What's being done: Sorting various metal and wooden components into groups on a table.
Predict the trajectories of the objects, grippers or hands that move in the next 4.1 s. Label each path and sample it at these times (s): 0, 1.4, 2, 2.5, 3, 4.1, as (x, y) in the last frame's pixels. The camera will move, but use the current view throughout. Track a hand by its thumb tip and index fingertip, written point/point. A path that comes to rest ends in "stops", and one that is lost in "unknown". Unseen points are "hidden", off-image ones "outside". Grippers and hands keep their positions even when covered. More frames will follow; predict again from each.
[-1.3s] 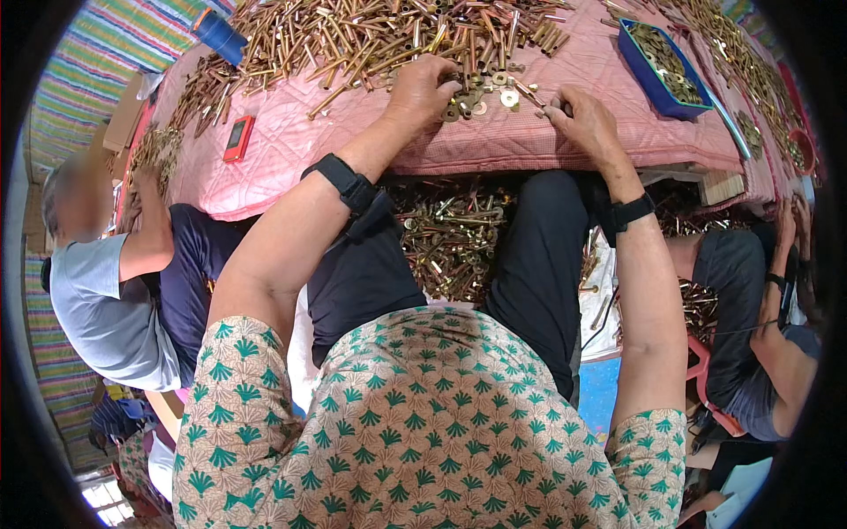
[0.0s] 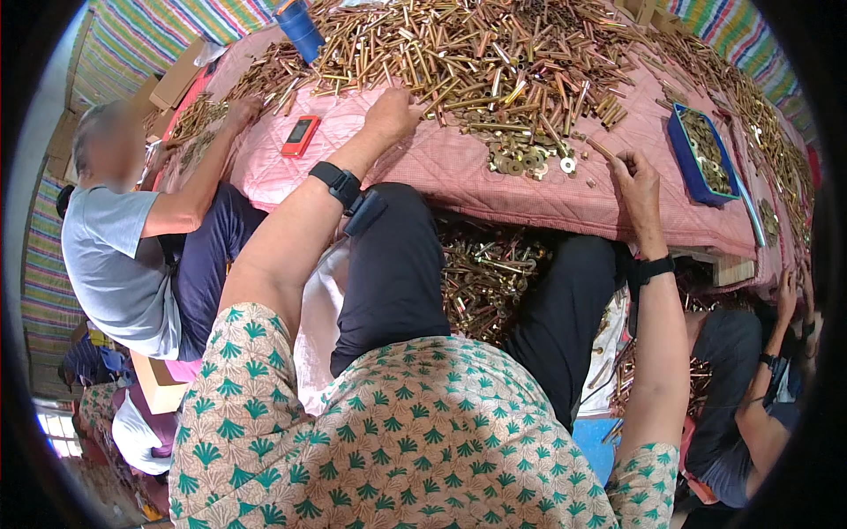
bunch of long brass bolts: hidden (389, 136) (487, 108) (460, 67) (434, 115) (462, 104)
left hand: (420, 112)/(408, 111) (399, 151)/(391, 148) (494, 128)/(488, 118) (467, 89)/(472, 83) (443, 135)/(428, 121) (456, 119)/(466, 102)

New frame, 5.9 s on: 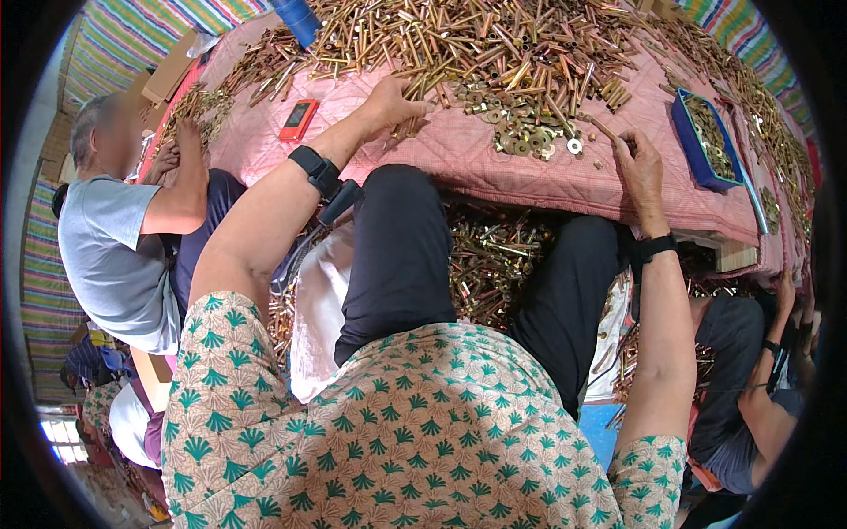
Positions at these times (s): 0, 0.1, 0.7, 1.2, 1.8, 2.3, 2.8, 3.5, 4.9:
copper-colored metal sleeve: (605, 131) (603, 130) (606, 132) (606, 131) (606, 130) (606, 133) (604, 130) (568, 158) (598, 138)
bunch of long brass bolts: (408, 116) (401, 117) (410, 64) (411, 77) (370, 108) (378, 109) (475, 135) (488, 144) (507, 180)
left hand: (430, 104)/(425, 99) (424, 104)/(421, 103) (424, 76)/(416, 67) (420, 81)/(413, 66) (383, 118)/(381, 111) (392, 97)/(397, 102) (495, 141)/(497, 131) (507, 153)/(510, 147) (531, 195)/(526, 178)
right hand: (618, 139)/(622, 140) (618, 141)/(622, 142) (620, 141)/(624, 143) (619, 140)/(623, 143) (619, 140)/(623, 142) (614, 147)/(620, 141) (614, 143)/(620, 140) (583, 169)/(587, 160) (583, 147)/(585, 141)

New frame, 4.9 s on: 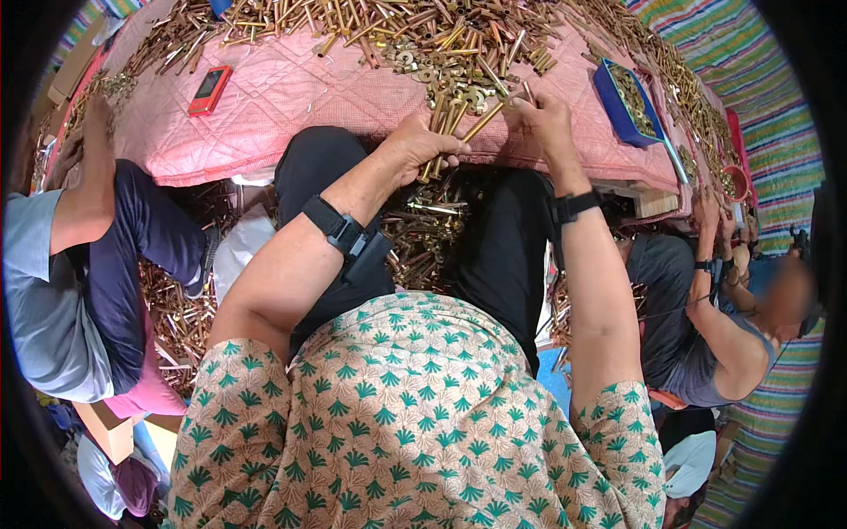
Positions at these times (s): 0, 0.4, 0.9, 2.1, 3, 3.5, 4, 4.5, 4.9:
copper-colored metal sleeve: (528, 94) (529, 100) (539, 95) (466, 81) (487, 114) (498, 124) stops
bunch of long brass bolts: (442, 134) (448, 130) (449, 126) (425, 102) (440, 121) (447, 127) stops
long brass bolt: (482, 123) (487, 122) (491, 116) (464, 83) (490, 112) (500, 123) stops
left hand: (469, 147)/(460, 132) (476, 148)/(475, 135) (477, 141)/(472, 127) (453, 106)/(449, 100) (468, 128)/(463, 118) (471, 138)/(470, 133) stops
right hand: (513, 103)/(515, 97) (511, 106)/(514, 102) (531, 101)/(527, 93) (492, 100)/(490, 96) (525, 105)/(520, 96) (534, 112)/(528, 98) (536, 114)/(530, 103) (533, 105)/(527, 103) (536, 105)/(530, 101)

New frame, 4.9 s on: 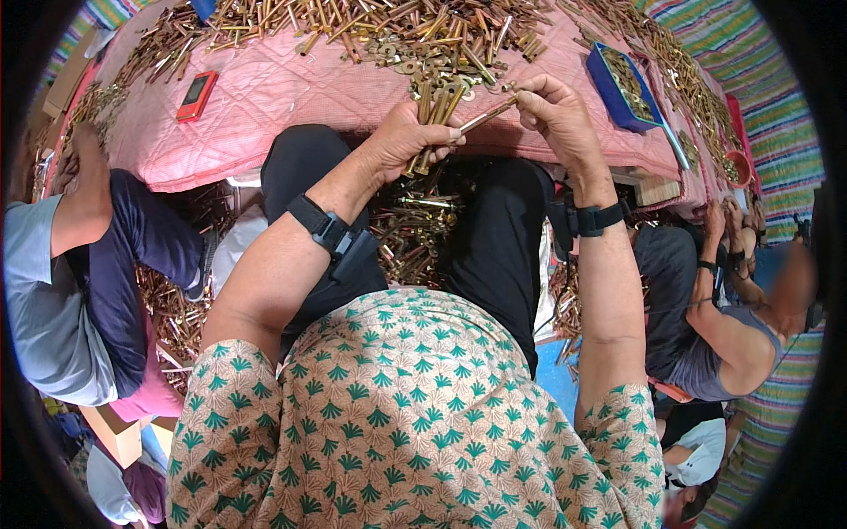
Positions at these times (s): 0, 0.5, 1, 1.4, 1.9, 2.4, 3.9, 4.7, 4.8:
copper-colored metal sleeve: (484, 116) (483, 115) (486, 127) (487, 145) hidden hidden hidden hidden hidden
bunch of long brass bolts: (433, 122) (432, 121) (436, 126) (438, 143) (397, 102) (392, 92) (432, 113) stops
dark brass metal sleeve: (478, 63) (478, 63) (478, 63) (478, 63) (472, 59) (493, 90) (503, 76) (506, 88) (508, 88)
long brass bolt: (484, 116) (483, 115) (486, 127) (487, 145) hidden hidden hidden hidden hidden
left hand: (457, 135)/(458, 130) (458, 133)/(457, 128) (458, 142)/(459, 137) (458, 162)/(462, 155) (398, 79)/(413, 81) (403, 74)/(416, 70) (458, 117)/(460, 120) stops
right hand: (521, 95)/(514, 90) (518, 89)/(517, 93) (523, 107)/(518, 108) (520, 124)/(522, 130) (486, 73)/(487, 62) (506, 73)/(503, 71) (481, 81)/(484, 80) (487, 94)/(493, 91) (486, 93)/(494, 90)

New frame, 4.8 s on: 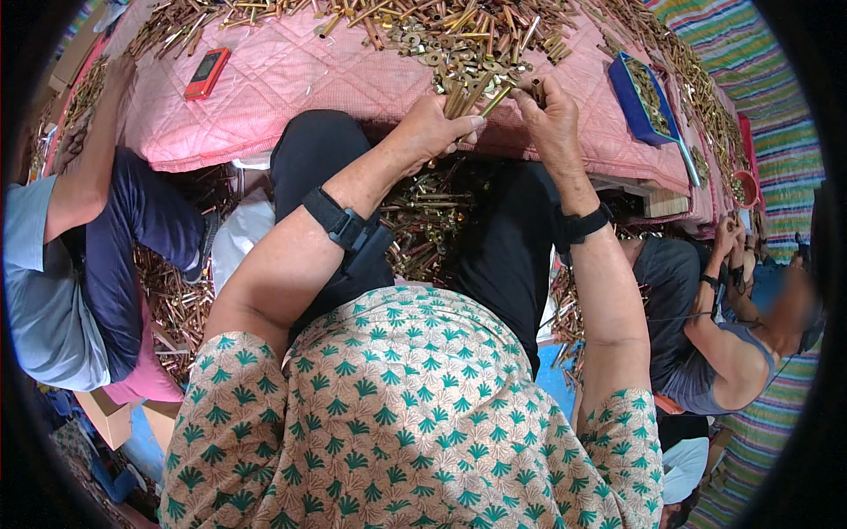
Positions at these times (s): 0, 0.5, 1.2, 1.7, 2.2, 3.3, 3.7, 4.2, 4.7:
bunch of long brass bolts: (458, 107) (457, 102) (466, 113) (441, 103) (411, 82) (445, 103) (449, 105) stops
dark brass metal sleeve: (537, 91) (540, 85) (522, 100) (495, 105) (460, 59) (502, 101) (507, 109) stops
long brass bolt: (495, 102) (493, 95) (508, 108) (490, 108) (459, 61) (501, 101) (506, 109) stops
flat metal washer: (513, 87) (483, 107) (489, 121) (463, 124) hidden hidden hidden hidden hidden
left hand: (484, 121)/(481, 120) (478, 119)/(475, 116) (482, 131)/(483, 128) (472, 101)/(473, 105) (447, 80)/(449, 79) (476, 114)/(474, 110) (479, 120)/(477, 117) (479, 126)/(475, 122) (479, 128)/(477, 127)
right hand: (512, 93)/(520, 91) (538, 89)/(540, 72) (553, 81)/(545, 85) (522, 81)/(515, 83) (492, 90)/(492, 88) (539, 89)/(532, 74) (540, 96)/(532, 86) (536, 92)/(534, 94) (540, 102)/(535, 96)

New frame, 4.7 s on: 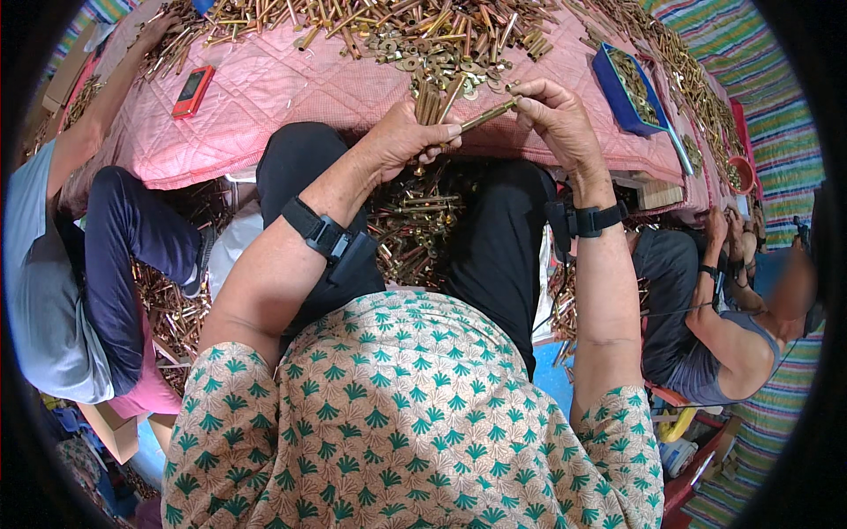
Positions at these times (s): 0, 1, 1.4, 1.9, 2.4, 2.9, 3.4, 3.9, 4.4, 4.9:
bunch of long brass bolts: (431, 112) (432, 113) (432, 110) (436, 113) (438, 116) (440, 124) (399, 106) (399, 109) (423, 127) (428, 127)
dark brass metal sleeve: (487, 115) (485, 115) (484, 113) (484, 118) (486, 124) (485, 139) hidden hidden hidden hidden
long brass bolt: (487, 115) (485, 115) (484, 113) (484, 118) (486, 124) (485, 139) hidden hidden hidden hidden
long brass bolt: hidden hidden hidden hidden (460, 106) (463, 114) (456, 131) (453, 79) (472, 101) (476, 99)
flat metal washer: hidden hidden hidden hidden hidden hidden (468, 86) (484, 96) (504, 93) (508, 77)
left hand: (459, 130)/(457, 130) (459, 132)/(457, 131) (458, 128)/(457, 127) (462, 131)/(461, 134) (463, 135)/(462, 136) (461, 147)/(461, 145) (432, 115)/(430, 121) (426, 96)/(438, 92) (449, 119)/(453, 113) (457, 120)/(461, 121)
right hand: (519, 99)/(515, 94) (515, 95)/(515, 98) (512, 92)/(517, 99) (510, 96)/(512, 104) (517, 105)/(520, 114) (521, 120)/(520, 125) (467, 97)/(471, 89) (488, 94)/(490, 89) (508, 94)/(506, 92) (516, 77)/(515, 74)

